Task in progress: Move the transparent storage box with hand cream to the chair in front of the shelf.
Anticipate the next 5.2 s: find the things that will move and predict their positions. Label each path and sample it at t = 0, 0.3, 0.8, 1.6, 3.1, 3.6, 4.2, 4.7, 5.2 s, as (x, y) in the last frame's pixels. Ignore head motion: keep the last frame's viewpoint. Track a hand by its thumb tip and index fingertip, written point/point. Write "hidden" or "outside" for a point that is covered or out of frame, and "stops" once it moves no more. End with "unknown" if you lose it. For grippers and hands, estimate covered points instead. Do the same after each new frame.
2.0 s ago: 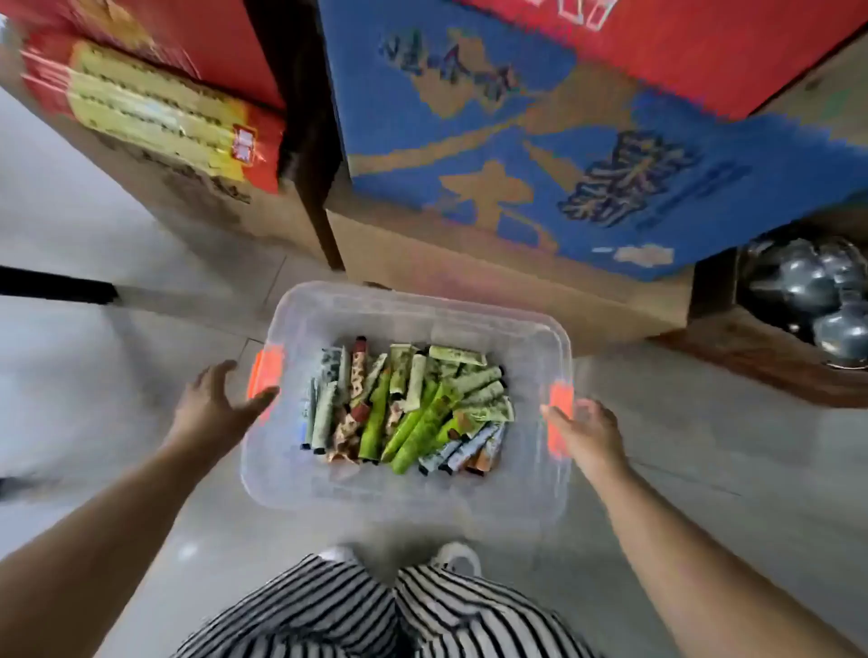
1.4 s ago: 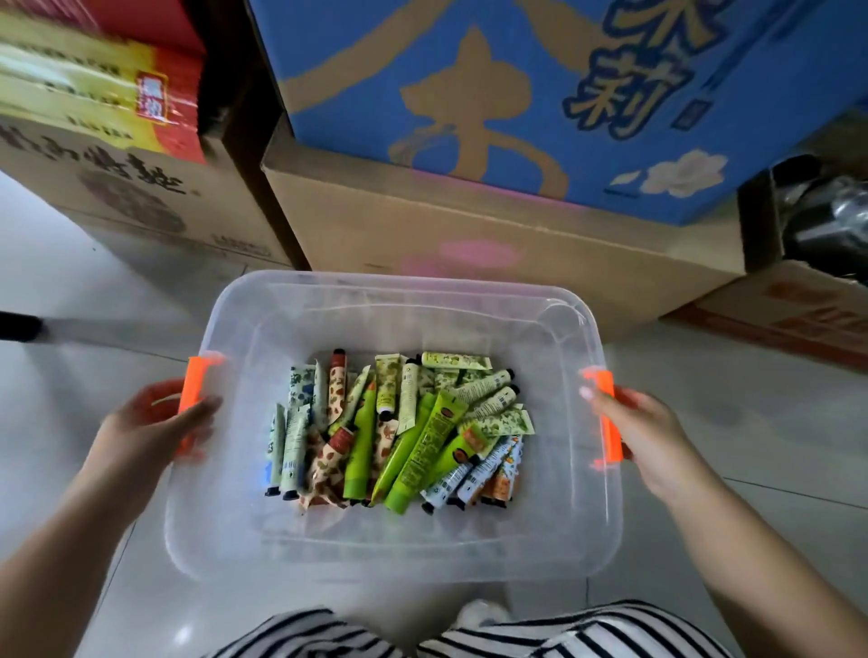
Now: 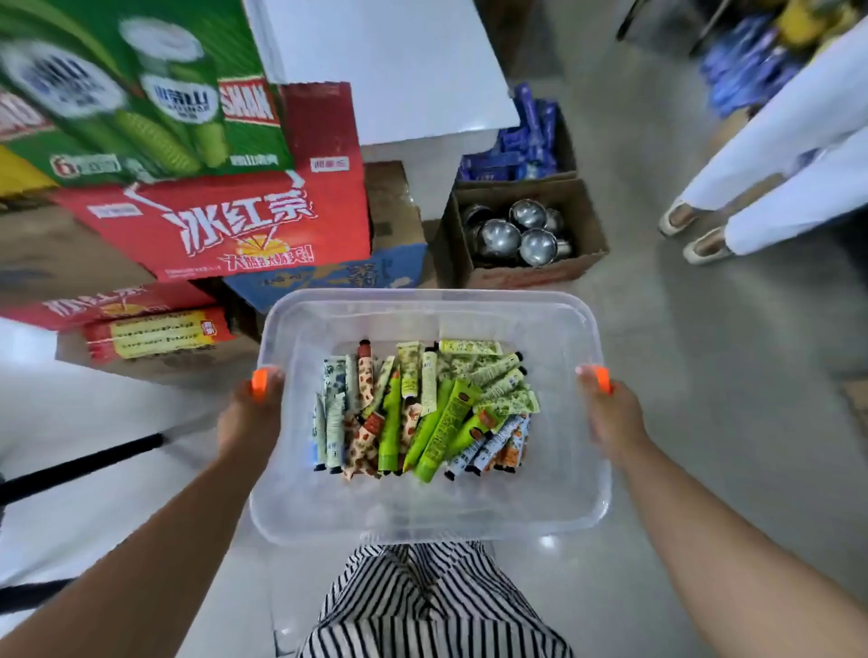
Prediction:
transparent storage box with orange latches: (431, 415) (536, 483) outside outside outside outside outside outside outside
left hand: (278, 366)/(278, 390) (408, 358)/(392, 377) outside/(801, 501) outside outside outside outside outside outside
right hand: (573, 364)/(575, 397) (732, 506)/(704, 536) outside outside unknown

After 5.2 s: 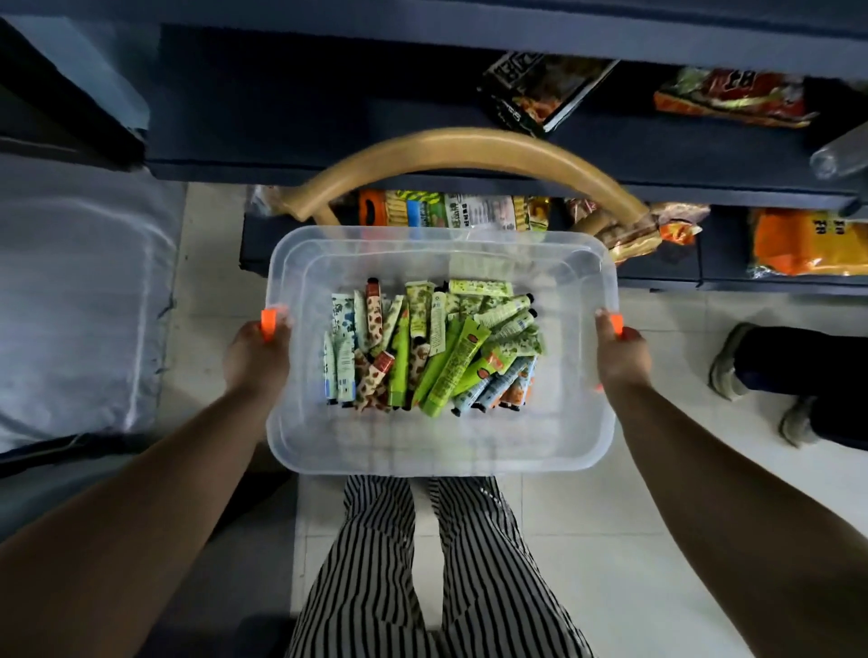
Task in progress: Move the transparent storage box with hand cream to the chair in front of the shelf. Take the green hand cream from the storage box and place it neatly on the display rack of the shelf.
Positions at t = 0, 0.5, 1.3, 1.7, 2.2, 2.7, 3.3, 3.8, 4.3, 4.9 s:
green hand cream tube: (456, 368) (456, 368) (456, 368) (456, 368) (456, 368) (468, 355) (473, 364) (503, 378) (499, 357) (507, 84)
green hand cream tube: (399, 358) (399, 358) (399, 358) (399, 358) (399, 358) (399, 358) (399, 358) (410, 346) (424, 343) outside
left hand: (285, 308)/(286, 337) (301, 298)/(300, 328) (332, 273)/(313, 248) (392, 334)/(389, 323) (359, 389)/(360, 376) (378, 415)/(368, 424) (398, 383)/(395, 387) (406, 364)/(387, 377) (437, 363)/(436, 360) outside/(318, 23)
right hand: (597, 306)/(593, 335) (596, 298)/(596, 334) (598, 300)/(610, 295) (541, 308)/(540, 319) (457, 353)/(466, 372) (446, 354)/(491, 353) (478, 356)/(471, 353) (506, 355)/(491, 358) (497, 344)/(489, 343) (518, 48)/outside

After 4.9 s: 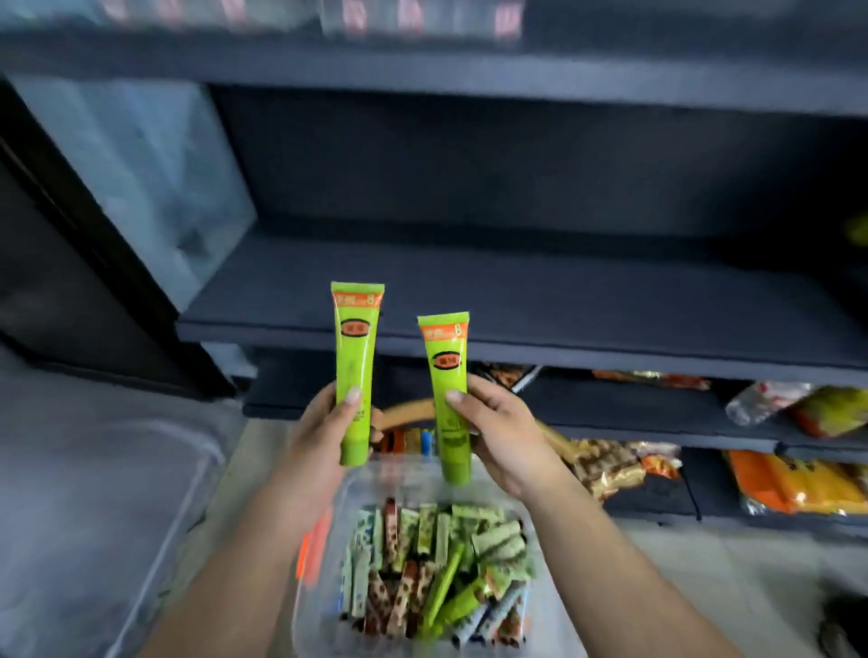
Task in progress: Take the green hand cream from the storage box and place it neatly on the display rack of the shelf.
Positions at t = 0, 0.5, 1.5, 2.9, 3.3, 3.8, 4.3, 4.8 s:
green hand cream tube: (450, 396) (442, 91) outside outside outside outside stops
green hand cream tube: (355, 373) (255, 5) outside outside outside outside outside outside
left hand: (356, 389)/(369, 393) (282, 52)/(290, 29) outside outside outside outside outside (424, 17)/(461, 5)
right hand: (443, 396)/(434, 382) (427, 80)/(406, 51) outside outside outside outside outside outside

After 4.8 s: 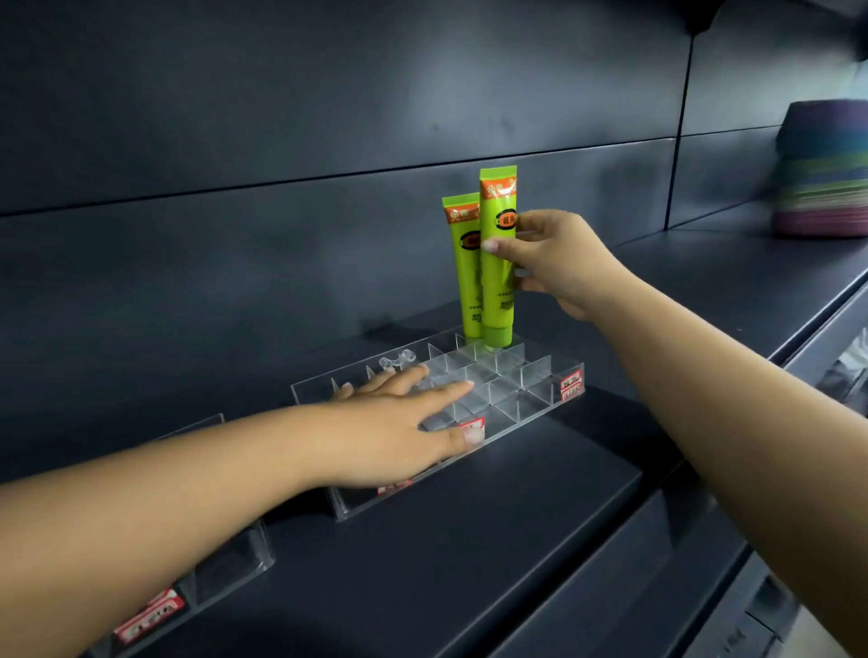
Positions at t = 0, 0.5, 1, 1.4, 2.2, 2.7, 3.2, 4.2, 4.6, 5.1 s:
left hand: (482, 425)/(475, 374) (483, 423)/(475, 373) (499, 359)/(458, 367) (737, 568)/(576, 592) outside outside outside outside outside outside
right hand: (477, 238)/(481, 231) (480, 268)/(477, 257) (520, 277)/(544, 257) (636, 449)/(662, 419) outside outside outside outside outside outside

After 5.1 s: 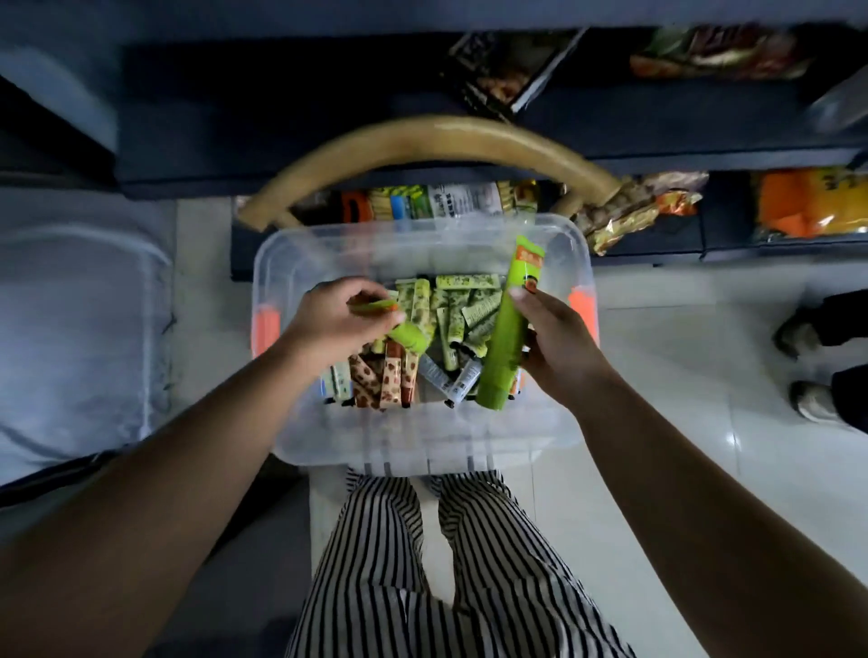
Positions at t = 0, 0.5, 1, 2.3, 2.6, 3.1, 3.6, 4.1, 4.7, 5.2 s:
green hand cream tube: (510, 323) (582, 249) (565, 312) hidden hidden hidden hidden hidden hidden hidden
green hand cream tube: (393, 326) (316, 183) (329, 296) hidden hidden hidden hidden hidden hidden hidden
left hand: (406, 316)/(396, 300) outside/(263, 58) (295, 229)/(267, 216) unknown
right hand: (503, 287)/(497, 296) (587, 154)/(544, 181) (528, 271)/(537, 244) unknown

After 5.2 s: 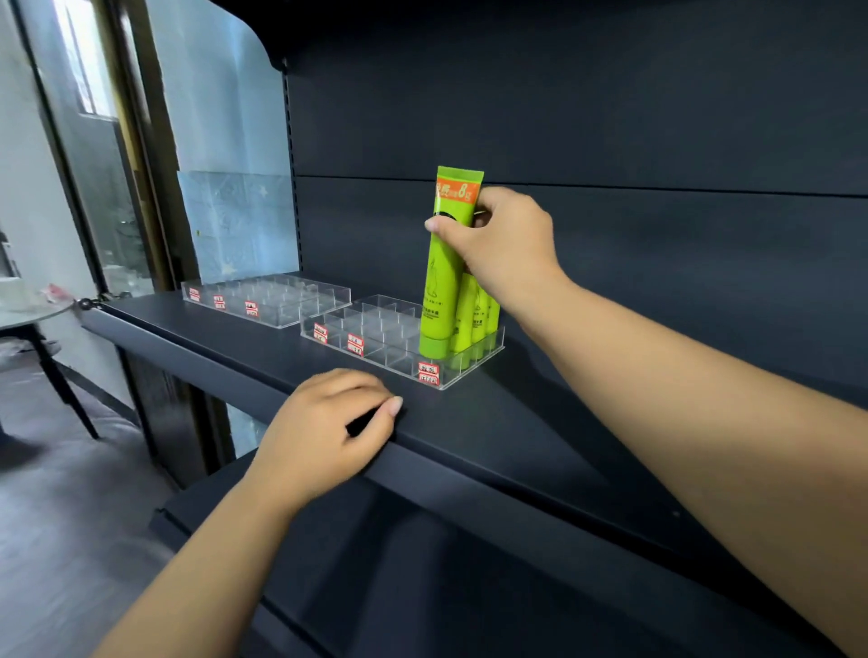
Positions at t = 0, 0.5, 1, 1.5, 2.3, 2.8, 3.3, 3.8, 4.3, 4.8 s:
green hand cream tube: (446, 263) (439, 270) (443, 271) (442, 262) (441, 254) (444, 270) (445, 272) (447, 278) (443, 293) (443, 293)
left hand: (396, 394)/(392, 406) (378, 391)/(382, 407) (373, 396)/(387, 404) stops
right hand: (425, 208)/(442, 215) (414, 220)/(446, 224) (416, 224)/(451, 230) (417, 218)/(454, 220) (410, 217)/(448, 216) (405, 238)/(436, 232) (408, 236)/(436, 240) (407, 245)/(446, 242) (453, 302)/(474, 303) outside

